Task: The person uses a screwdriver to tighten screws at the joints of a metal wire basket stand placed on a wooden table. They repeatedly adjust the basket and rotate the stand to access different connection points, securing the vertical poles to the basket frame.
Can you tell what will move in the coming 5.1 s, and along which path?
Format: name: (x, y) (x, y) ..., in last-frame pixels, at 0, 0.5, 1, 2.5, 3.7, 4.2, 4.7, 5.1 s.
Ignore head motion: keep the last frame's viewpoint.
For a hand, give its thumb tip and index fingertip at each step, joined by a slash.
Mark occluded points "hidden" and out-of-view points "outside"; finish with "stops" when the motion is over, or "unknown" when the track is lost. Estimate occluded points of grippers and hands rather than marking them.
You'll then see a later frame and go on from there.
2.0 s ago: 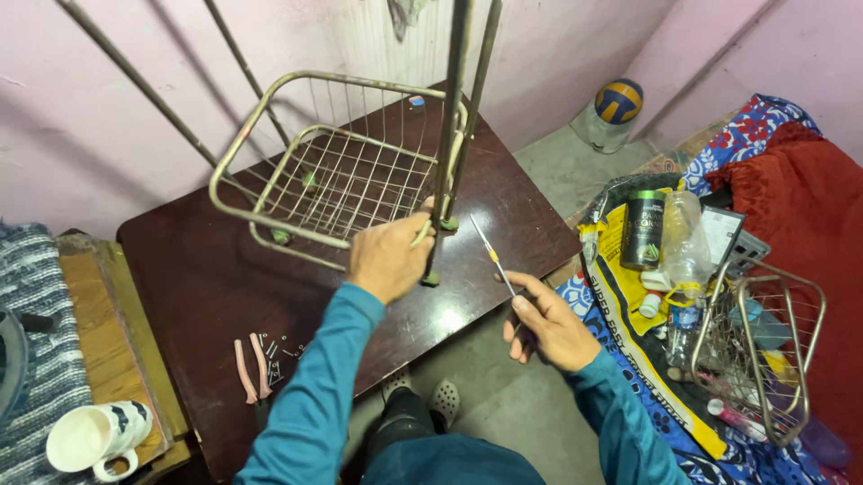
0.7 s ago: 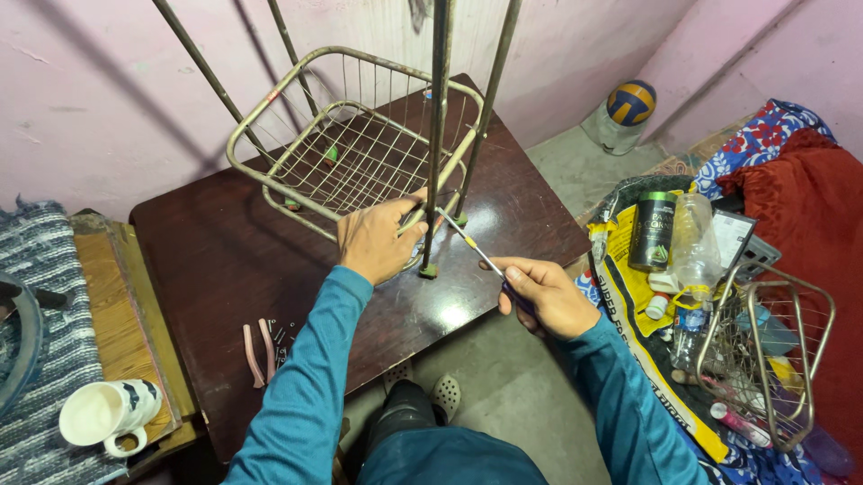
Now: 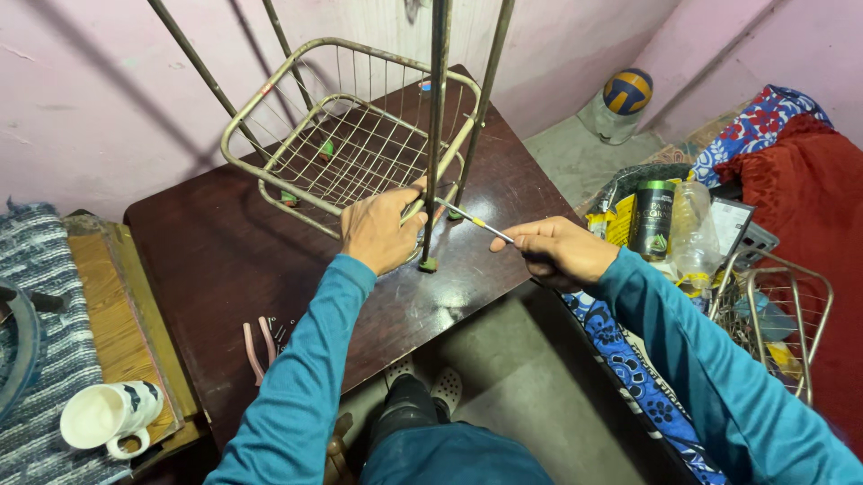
purple-handled screwdriver: (503, 237) (499, 236) (508, 225) (503, 225) (461, 196) (453, 198) (457, 196) (455, 191)
left hand: (424, 216)/(422, 203) (424, 214)/(422, 199) (408, 200)/(422, 192) (416, 195)/(423, 189) (426, 191)/(426, 199) (425, 190)/(428, 198) (421, 199)/(429, 197) (408, 151)/(404, 165)
right hand: (517, 241)/(497, 251) (518, 256)/(507, 235) (522, 232)/(504, 237) (511, 233)/(513, 229) (452, 203)/(449, 206) (441, 200)/(440, 197) stops

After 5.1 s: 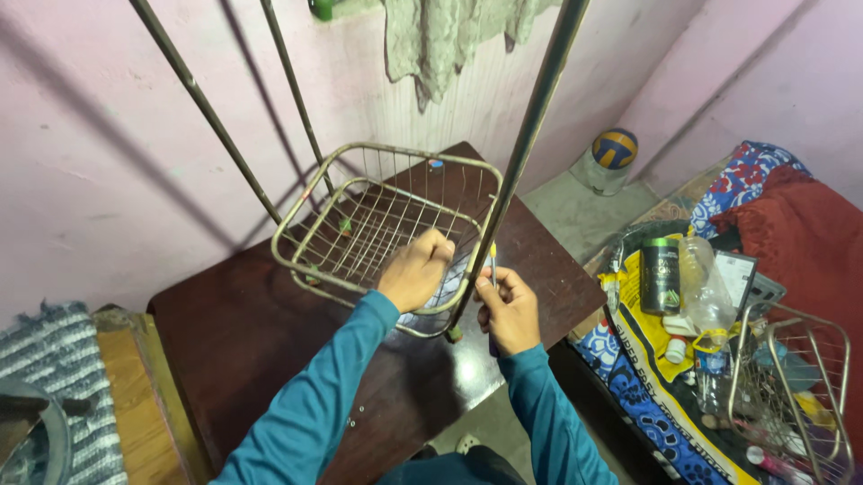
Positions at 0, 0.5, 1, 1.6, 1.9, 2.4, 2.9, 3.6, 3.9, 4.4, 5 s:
purple-handled screwdriver: (494, 275) (450, 296) (437, 285) (456, 286) (465, 285) (470, 293) (476, 289) stops
metal wire basket of the stand: (391, 229) (395, 235) (395, 235) (389, 234) (373, 210) (376, 216) (377, 219) stops
left hand: (452, 243)/(445, 254) (346, 348)/(340, 342) (350, 386)/(343, 375) (348, 273)/(332, 286) (358, 266)/(338, 256) (360, 263)/(336, 261) (357, 264)/(338, 263) (363, 266)/(338, 263) (362, 264)/(337, 264) (376, 267)/(341, 262) (372, 267)/(340, 265)
right hand: (481, 281)/(479, 277) (490, 285)/(491, 281) (493, 281)/(491, 280) (483, 281)/(481, 283) (485, 281)/(483, 281) (482, 284)/(485, 279) (488, 279)/(485, 288) (480, 289)/(483, 282) (484, 283)/(484, 295) (485, 284)/(488, 282) (485, 286)/(490, 284)

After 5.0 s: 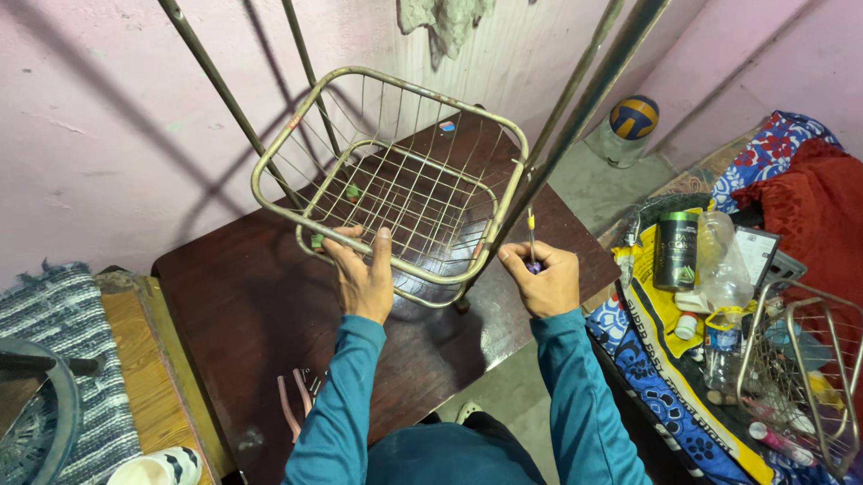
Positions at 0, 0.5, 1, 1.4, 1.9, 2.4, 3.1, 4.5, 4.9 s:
purple-handled screwdriver: (533, 247) (544, 255) (478, 333) (467, 317) stops
left hand: (385, 232)/(351, 229) (379, 237)/(346, 231) (391, 245)/(335, 222) (393, 263)/(339, 248) (439, 263)/(418, 259) (463, 278)/(415, 259) stops
right hand: (502, 254)/(506, 252) (516, 266)/(517, 260) (468, 332)/(476, 320) (467, 309)/(472, 311) (507, 250)/(503, 255) (503, 256)/(508, 249) (503, 256)/(511, 252) (512, 249)/(511, 246) (501, 255)/(502, 251)

